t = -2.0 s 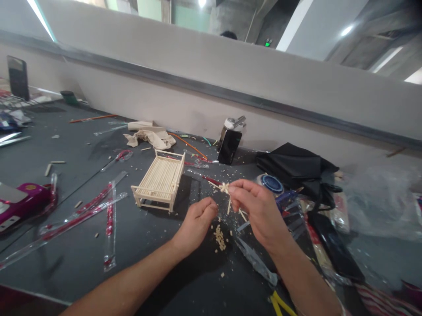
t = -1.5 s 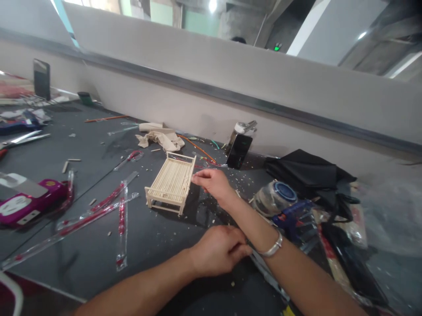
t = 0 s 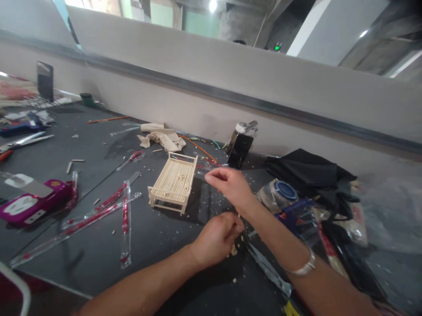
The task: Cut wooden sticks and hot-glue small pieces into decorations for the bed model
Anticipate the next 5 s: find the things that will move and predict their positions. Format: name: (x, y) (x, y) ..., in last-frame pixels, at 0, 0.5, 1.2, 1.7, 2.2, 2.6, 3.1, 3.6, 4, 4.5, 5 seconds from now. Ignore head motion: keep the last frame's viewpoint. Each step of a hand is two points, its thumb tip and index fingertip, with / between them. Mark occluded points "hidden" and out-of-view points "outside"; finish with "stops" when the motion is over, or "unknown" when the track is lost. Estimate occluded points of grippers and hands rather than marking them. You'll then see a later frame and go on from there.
left hand: (240, 227)/(242, 233) (250, 224)/(250, 218) (189, 264)/(195, 279) outside/(197, 276) unknown
right hand: (206, 177)/(206, 179) (241, 232)/(234, 215) (286, 282)/outside outside (271, 306)/(260, 292) (231, 255)/(229, 257) (246, 286)/(240, 284) (247, 309)/(241, 304) outside outside outside

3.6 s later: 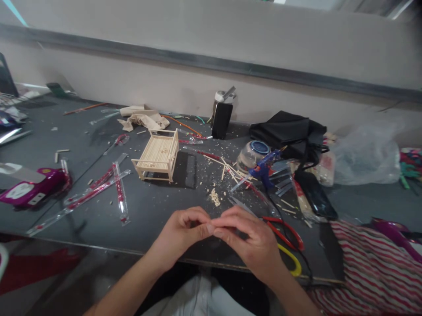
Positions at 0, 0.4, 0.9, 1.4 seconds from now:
left hand: (218, 227)/(216, 234) (217, 239)/(214, 248) (203, 219)/(206, 232) (210, 230)/(210, 239)
right hand: (215, 229)/(211, 227) (228, 249)/(222, 258) (217, 244)/(213, 231) (216, 235)/(210, 236)

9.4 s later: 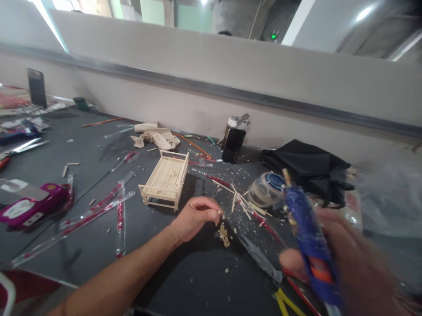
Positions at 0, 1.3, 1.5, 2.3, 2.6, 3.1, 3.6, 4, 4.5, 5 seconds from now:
blue hot glue gun: (309, 241) (288, 184) stops
tiny wooden stick piece: (221, 212) (217, 205) (218, 204) (217, 207) (221, 215) (224, 220) (224, 221) (225, 225) (224, 218) (208, 195)
tiny wooden stick piece: hidden hidden hidden (220, 217) (228, 220) (226, 221) (226, 222) (227, 226) hidden hidden
left hand: (220, 215)/(219, 213) (216, 208)/(216, 207) (216, 208)/(216, 206) (218, 209)/(216, 208) (221, 220)/(222, 216) (222, 225)/(224, 221) (223, 227)/(224, 222) (225, 229)/(226, 225) (222, 222)/(222, 220) (207, 197)/(208, 202)
right hand: (282, 243)/(289, 220) (302, 216)/(297, 213) (242, 234)/(238, 237) (221, 219)/(221, 221) (230, 222)/(232, 226) (230, 222)/(230, 227) (229, 222)/(228, 227) (229, 224)/(230, 230) (232, 229)/(231, 219) (231, 217)/(227, 217)

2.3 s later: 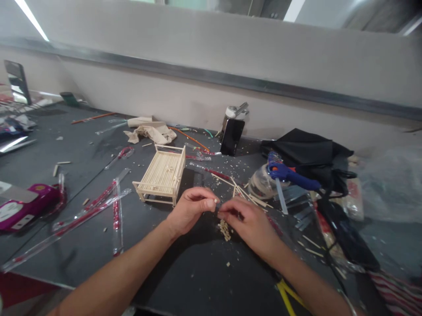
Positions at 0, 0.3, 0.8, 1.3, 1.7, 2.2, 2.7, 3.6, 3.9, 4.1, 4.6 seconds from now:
tiny wooden stick piece: (216, 201) (220, 210) (223, 215) (223, 216) (224, 220) (223, 213) (206, 189) (220, 206) stops
tiny wooden stick piece: (220, 212) (228, 214) (226, 216) (226, 217) (226, 221) hidden hidden hidden hidden hidden hidden
left hand: (216, 204)/(215, 202) (220, 214)/(221, 211) (222, 220)/(223, 216) (223, 222)/(224, 216) (224, 224)/(226, 219) (222, 217)/(222, 214) (205, 191)/(206, 197) (218, 208)/(219, 208) stops
right hand: (220, 213)/(220, 215) (229, 217)/(232, 221) (229, 216)/(229, 222) (228, 217)/(227, 221) (229, 219)/(230, 225) (232, 224)/(231, 213) (231, 211)/(227, 211) (225, 210)/(220, 208) (226, 208)/(221, 209) stops

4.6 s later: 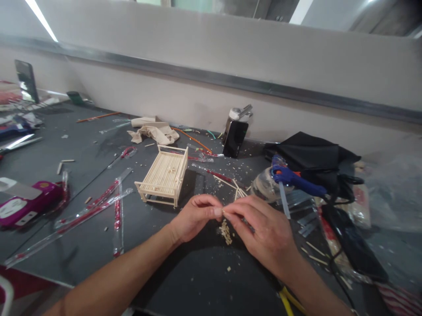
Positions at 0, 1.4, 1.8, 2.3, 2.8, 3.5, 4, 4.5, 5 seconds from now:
blue hot glue gun: (293, 179) (293, 179) (293, 179) (293, 179) (293, 179) (293, 179) (293, 179) (293, 179) (326, 215)
tiny wooden stick piece: (223, 210) (212, 193) (220, 204) (222, 205) (226, 210) (227, 212) (218, 200) (216, 197) (215, 195)
left hand: (223, 212)/(222, 214) (211, 193)/(213, 200) (218, 208)/(218, 205) (220, 209)/(221, 208) (223, 214)/(225, 211) (226, 216)/(226, 210) (216, 203)/(219, 203) (214, 200)/(219, 200) (212, 197)/(215, 196)
right hand: (229, 211)/(224, 215) (242, 237)/(236, 232) (234, 222)/(231, 211) (231, 213)/(225, 207) (231, 213)/(225, 213) (231, 213)/(226, 215) (277, 265)/(274, 256) (302, 189)/(313, 161) (302, 224)/(283, 215)

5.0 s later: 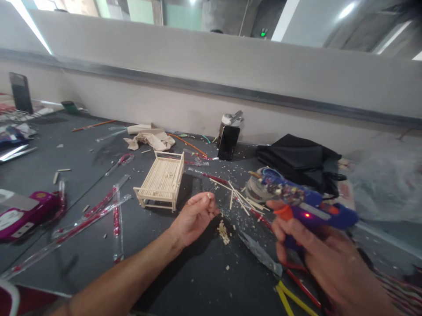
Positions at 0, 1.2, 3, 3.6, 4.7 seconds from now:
blue hot glue gun: (310, 209) (257, 219) hidden (277, 175) (278, 178)
right hand: (289, 218)/(274, 211) (245, 229)/(242, 231) unknown

